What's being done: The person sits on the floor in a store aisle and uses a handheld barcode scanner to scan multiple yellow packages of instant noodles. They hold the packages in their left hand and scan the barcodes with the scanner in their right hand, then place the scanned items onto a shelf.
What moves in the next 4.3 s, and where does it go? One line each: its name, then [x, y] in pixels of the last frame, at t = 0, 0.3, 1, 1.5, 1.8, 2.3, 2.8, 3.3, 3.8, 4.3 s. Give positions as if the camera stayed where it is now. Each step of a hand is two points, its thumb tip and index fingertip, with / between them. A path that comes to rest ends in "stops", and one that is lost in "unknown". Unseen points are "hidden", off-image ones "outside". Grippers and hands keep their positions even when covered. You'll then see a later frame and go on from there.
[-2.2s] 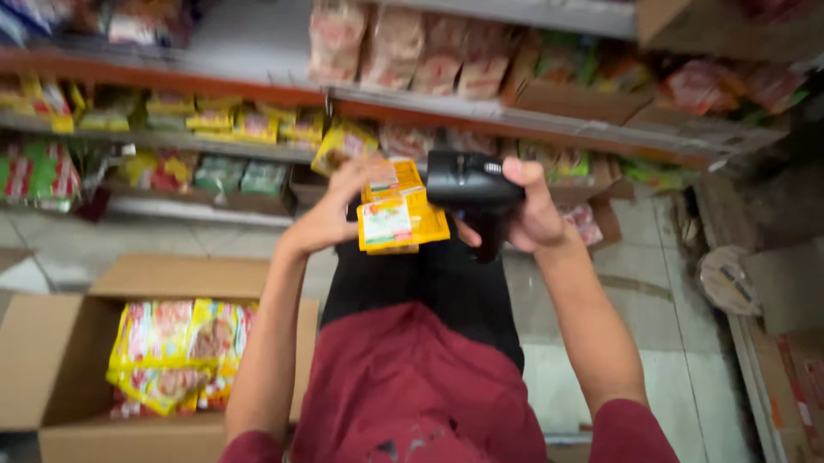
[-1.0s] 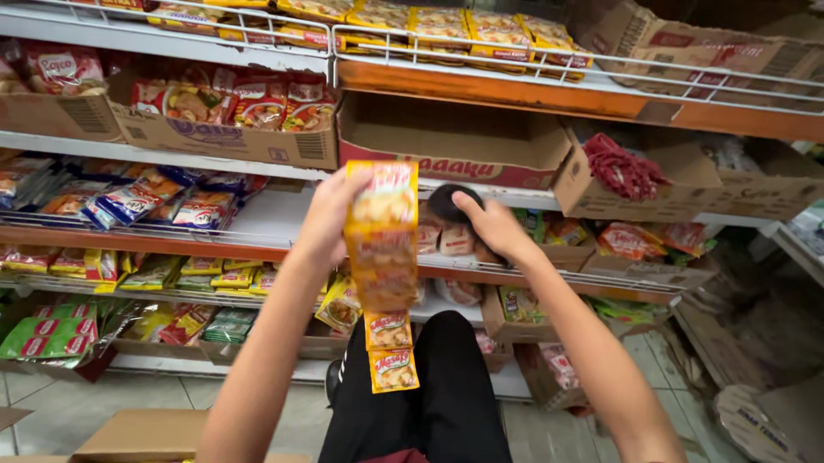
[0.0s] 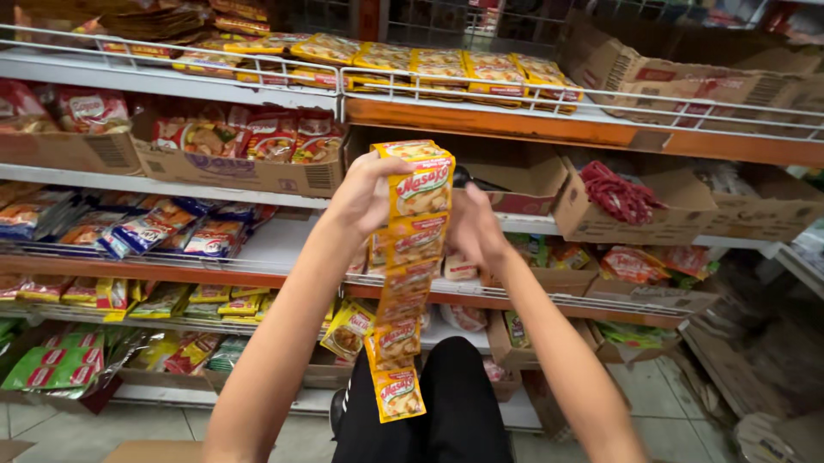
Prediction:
strip of yellow-orange Masako sachets: [407, 264] [433, 254] [456, 226] [461, 220] [456, 228] [452, 223] [444, 226] [446, 237] [424, 241] [448, 255]
left hand: [407, 167]/[420, 149] [413, 161]/[426, 149] [457, 137]/[466, 133] unknown
right hand: [464, 192]/[433, 198] [458, 235]/[443, 231] [497, 129]/[488, 117] [511, 133]/[497, 135] [497, 133]/[496, 135] [494, 135]/[500, 140] [483, 148]/[483, 133] [473, 169]/[471, 160] [440, 280]/[432, 256] [461, 266]/[464, 232]

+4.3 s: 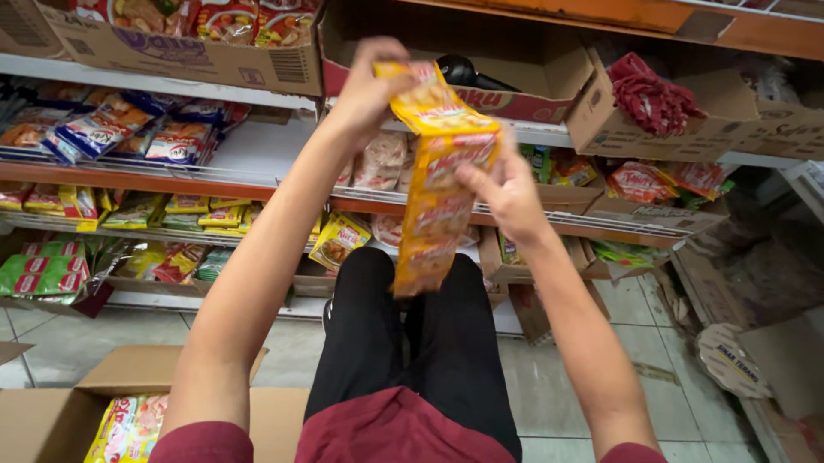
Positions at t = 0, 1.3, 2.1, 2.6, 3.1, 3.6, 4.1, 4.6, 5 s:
black handheld barcode scanner: [463, 72] [463, 72] [463, 72] [439, 65] [438, 63] [461, 140] [465, 204] [643, 153] outside
strip of yellow-orange Masako sachets: [448, 161] [443, 206] [443, 159] outside hidden hidden hidden outside outside
left hand: [413, 81]/[402, 51] [440, 190]/[424, 169] [435, 152]/[431, 140] outside unknown
right hand: [463, 174]/[469, 133] [473, 191]/[438, 184] [457, 126]/[461, 108] [441, 87]/[454, 64] [416, 84]/[447, 93] [441, 173]/[462, 138] [470, 249]/[474, 222] [619, 227]/[640, 160] [804, 32]/outside

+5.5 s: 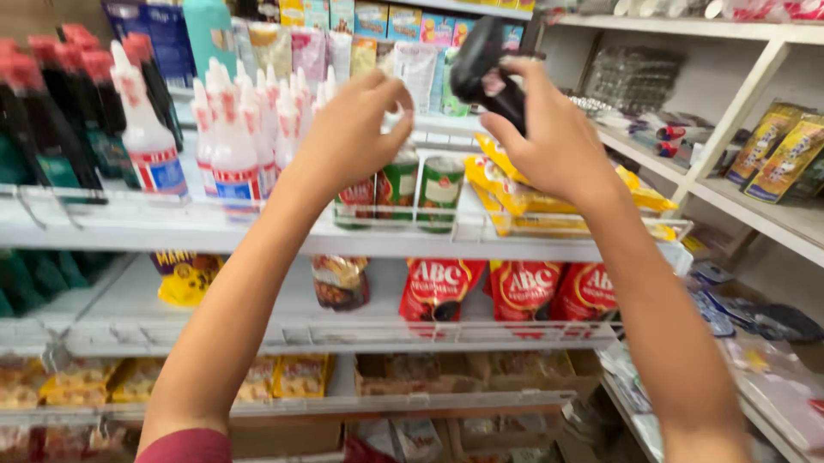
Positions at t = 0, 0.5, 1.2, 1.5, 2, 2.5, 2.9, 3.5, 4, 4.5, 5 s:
black handheld barcode scanner: [487, 75] [437, 131] [414, 158] hidden hidden hidden hidden hidden hidden hidden hidden
left hand: [406, 117]/[399, 111] [423, 95]/[419, 75] [419, 128]/[406, 109] [397, 234]/[397, 219] outside outside outside outside outside outside outside
right hand: [485, 122]/[511, 70] [451, 152]/[443, 115] [438, 142]/[422, 127] [449, 218]/[447, 206] outside outside outside outside outside outside outside

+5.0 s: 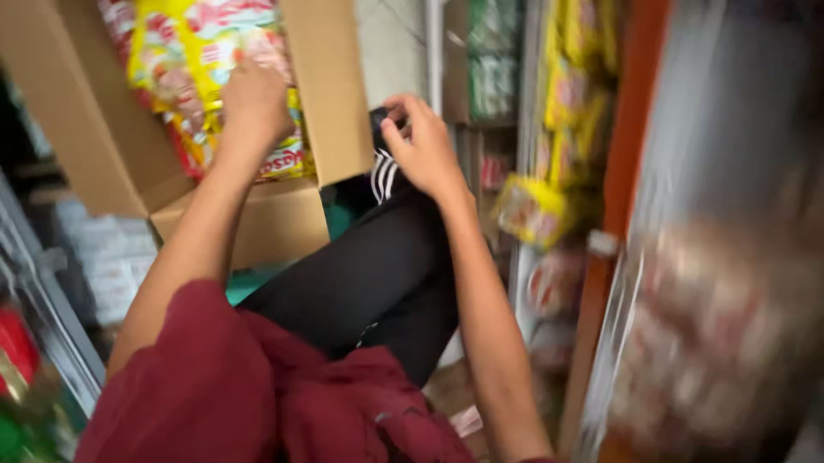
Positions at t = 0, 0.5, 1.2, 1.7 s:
yellow seasoning pouch: [242, 54] [468, 161] outside outside
left hand: [271, 120]/[261, 94] [338, 142]/[324, 113] [800, 345]/[794, 340] outside
right hand: [382, 121]/[384, 101] [468, 204]/[445, 196] [794, 395]/[792, 371] outside

